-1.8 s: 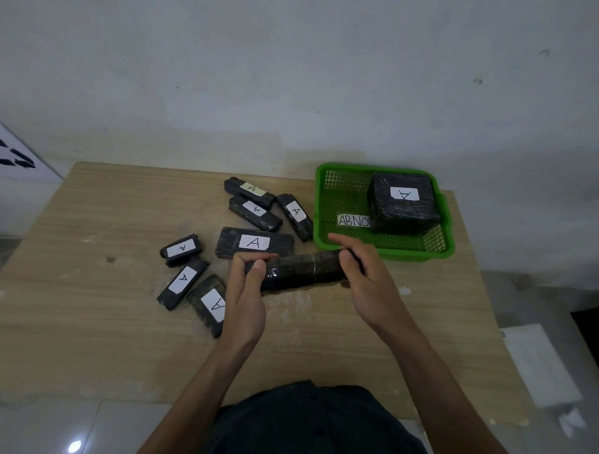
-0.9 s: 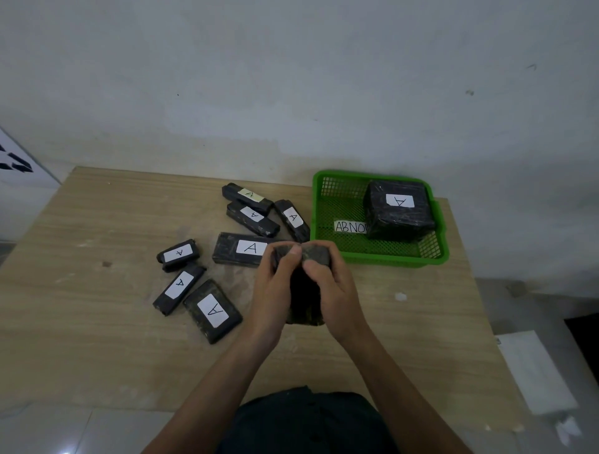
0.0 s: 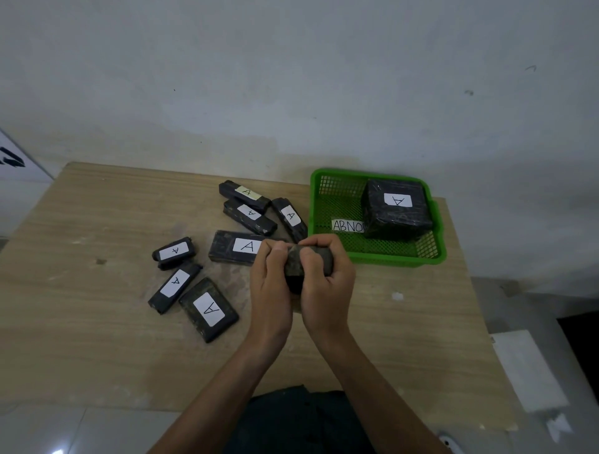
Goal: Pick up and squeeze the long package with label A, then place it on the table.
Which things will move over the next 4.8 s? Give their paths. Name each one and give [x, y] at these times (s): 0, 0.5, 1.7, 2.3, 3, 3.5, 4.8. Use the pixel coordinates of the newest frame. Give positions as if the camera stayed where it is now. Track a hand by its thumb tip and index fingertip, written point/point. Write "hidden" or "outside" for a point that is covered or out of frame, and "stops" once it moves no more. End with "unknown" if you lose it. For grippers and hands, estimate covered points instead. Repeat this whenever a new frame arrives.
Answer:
long dark package with yellow A label: [299, 270] [301, 288] [288, 301] [292, 285] [290, 277] [281, 272] [293, 311]
left hand: [277, 240]/[294, 257] [282, 252]/[295, 270] [288, 268]/[290, 263] [283, 262]/[289, 267] [273, 252]/[283, 264] [312, 267]/[271, 234] [297, 288]/[288, 245]
right hand: [305, 251]/[299, 251] [319, 263]/[305, 264] [294, 271]/[294, 252] [294, 261]/[292, 262] [309, 259]/[293, 258] [306, 246]/[279, 234] [295, 294]/[294, 245]

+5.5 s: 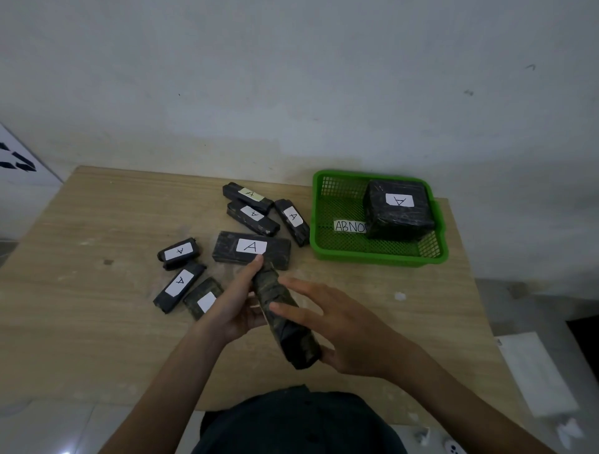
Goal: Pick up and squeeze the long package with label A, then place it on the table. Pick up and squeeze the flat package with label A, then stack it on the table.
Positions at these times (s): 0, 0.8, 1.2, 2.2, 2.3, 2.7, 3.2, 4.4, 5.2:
long dark package with yellow A label: [285, 315] [318, 318] [313, 340] [377, 321] [387, 319] [402, 348] [393, 347] stops
flat black package with white A label: [252, 249] [252, 249] [252, 249] [252, 249] [252, 249] [252, 249] [252, 249] [228, 225] [232, 231]
left hand: [265, 256]/[277, 275] [331, 356]/[323, 271] [331, 356]/[318, 274] [349, 344]/[349, 284] [362, 341]/[363, 289] [377, 358]/[383, 327] [286, 293]/[282, 280] [207, 209]/[190, 209] [219, 224]/[184, 205]
right hand: [305, 345]/[272, 299] [311, 342]/[320, 267] [312, 352]/[333, 288] [403, 348]/[406, 299] [409, 343]/[412, 301] [424, 370]/[421, 337] [345, 289]/[344, 265] [245, 223]/[272, 213] [243, 230]/[284, 209]

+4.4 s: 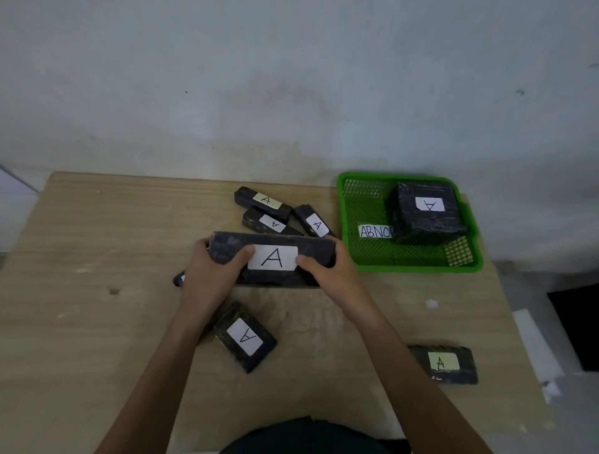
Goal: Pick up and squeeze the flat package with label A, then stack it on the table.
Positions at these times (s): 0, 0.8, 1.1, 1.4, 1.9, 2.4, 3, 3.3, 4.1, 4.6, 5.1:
flat black package with white A label: [272, 259] [293, 277] [294, 283] [292, 289] [298, 293] [303, 312] [302, 320] [303, 319] [301, 311] [317, 301] [313, 306]
left hand: [250, 244]/[223, 240] [281, 274]/[228, 246] [273, 269]/[231, 253] [258, 273]/[226, 261] [261, 295]/[226, 255] [268, 305]/[242, 275] [267, 294]/[253, 306] [265, 301]/[252, 310] [229, 298]/[247, 308] [261, 300]/[265, 280] [296, 314]/[258, 285]
right hand: [295, 257]/[316, 238] [309, 279]/[346, 245] [316, 276]/[352, 248] [335, 266]/[348, 254] [353, 283]/[359, 252] [339, 301]/[355, 276] [331, 293]/[347, 284] [328, 292]/[351, 281] [359, 284]/[350, 288] [367, 287]/[361, 257] [331, 311]/[368, 277]

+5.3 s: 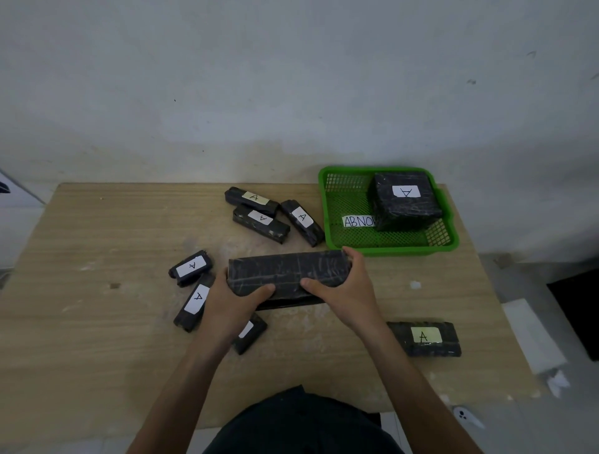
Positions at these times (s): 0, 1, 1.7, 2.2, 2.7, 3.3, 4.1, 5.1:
flat black package with white A label: [289, 277] [288, 282] [292, 289] [294, 285] [292, 279] [300, 278] [303, 287] [316, 279]
left hand: [273, 285]/[251, 268] [233, 262]/[235, 265] [248, 271]/[250, 273] [271, 270]/[250, 274] [238, 260]/[245, 272] [271, 261]/[282, 257] [287, 260]/[295, 272] [300, 307]/[292, 279]
right hand: [300, 280]/[340, 245] [343, 253]/[345, 246] [330, 261]/[335, 259] [312, 262]/[340, 258] [350, 252]/[340, 258] [303, 288]/[325, 252] [311, 263]/[312, 259] [356, 241]/[353, 229]

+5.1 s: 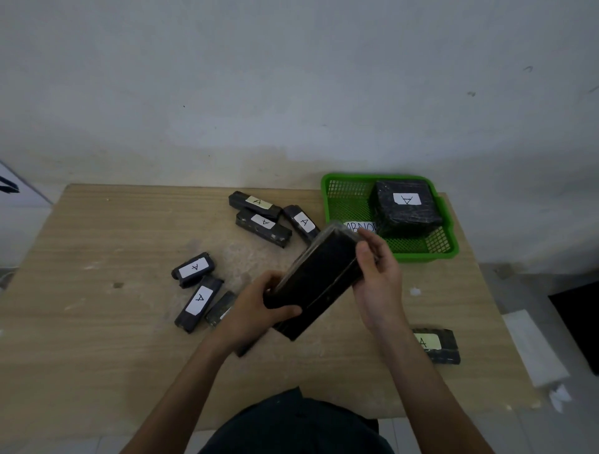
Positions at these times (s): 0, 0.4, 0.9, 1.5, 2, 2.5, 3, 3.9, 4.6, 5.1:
flat black package with white A label: [316, 280] [299, 284] [292, 293] [298, 300] [303, 296] [300, 323] [299, 294] [297, 298] [304, 297] [311, 287]
left hand: [300, 308]/[293, 280] [270, 279]/[249, 238] [309, 281]/[279, 226] [275, 263]/[280, 242] [292, 268]/[293, 244] [318, 312]/[314, 267] [317, 314]/[306, 258] [318, 319]/[302, 261] [302, 272]/[286, 249] [307, 280]/[291, 239]
right hand: [356, 243]/[353, 232] [347, 301]/[348, 273] [311, 303]/[305, 279] [309, 260]/[301, 263] [329, 249]/[324, 255] [311, 250]/[304, 257] [292, 304]/[302, 244] [284, 309]/[299, 246] [313, 285]/[313, 257] [316, 283]/[320, 254]

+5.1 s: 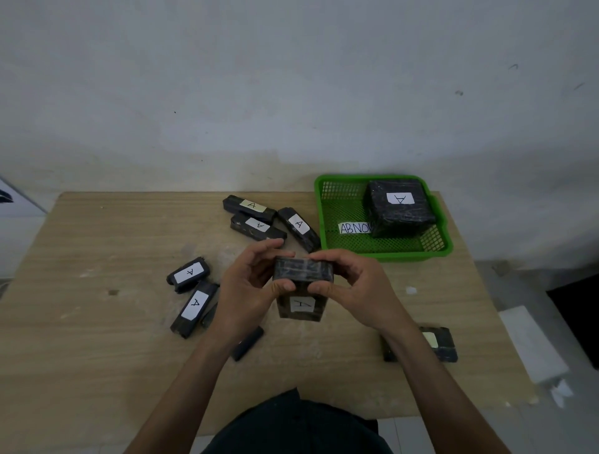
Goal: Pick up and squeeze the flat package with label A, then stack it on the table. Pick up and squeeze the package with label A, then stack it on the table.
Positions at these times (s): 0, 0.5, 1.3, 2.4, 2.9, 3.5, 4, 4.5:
flat black package with white A label: [302, 288] [303, 285] [371, 283] [415, 318] stops
short wide dark package with white A label: [245, 342] [245, 342] [245, 342] [245, 342] [245, 342] [230, 318] [221, 261] [208, 250]
left hand: [296, 281]/[282, 241] [296, 279]/[284, 248] [321, 295]/[309, 283] [325, 299]/[324, 291] [224, 315]/[219, 301] [218, 307]/[219, 306] [217, 251]/[218, 251] [207, 234]/[209, 239]
right hand: [307, 284]/[311, 255] [306, 281]/[307, 254] [427, 275]/[419, 272] [392, 293]/[401, 281] [267, 312]/[270, 306] [257, 314]/[255, 317] [254, 249]/[264, 235] [245, 238]/[258, 216]

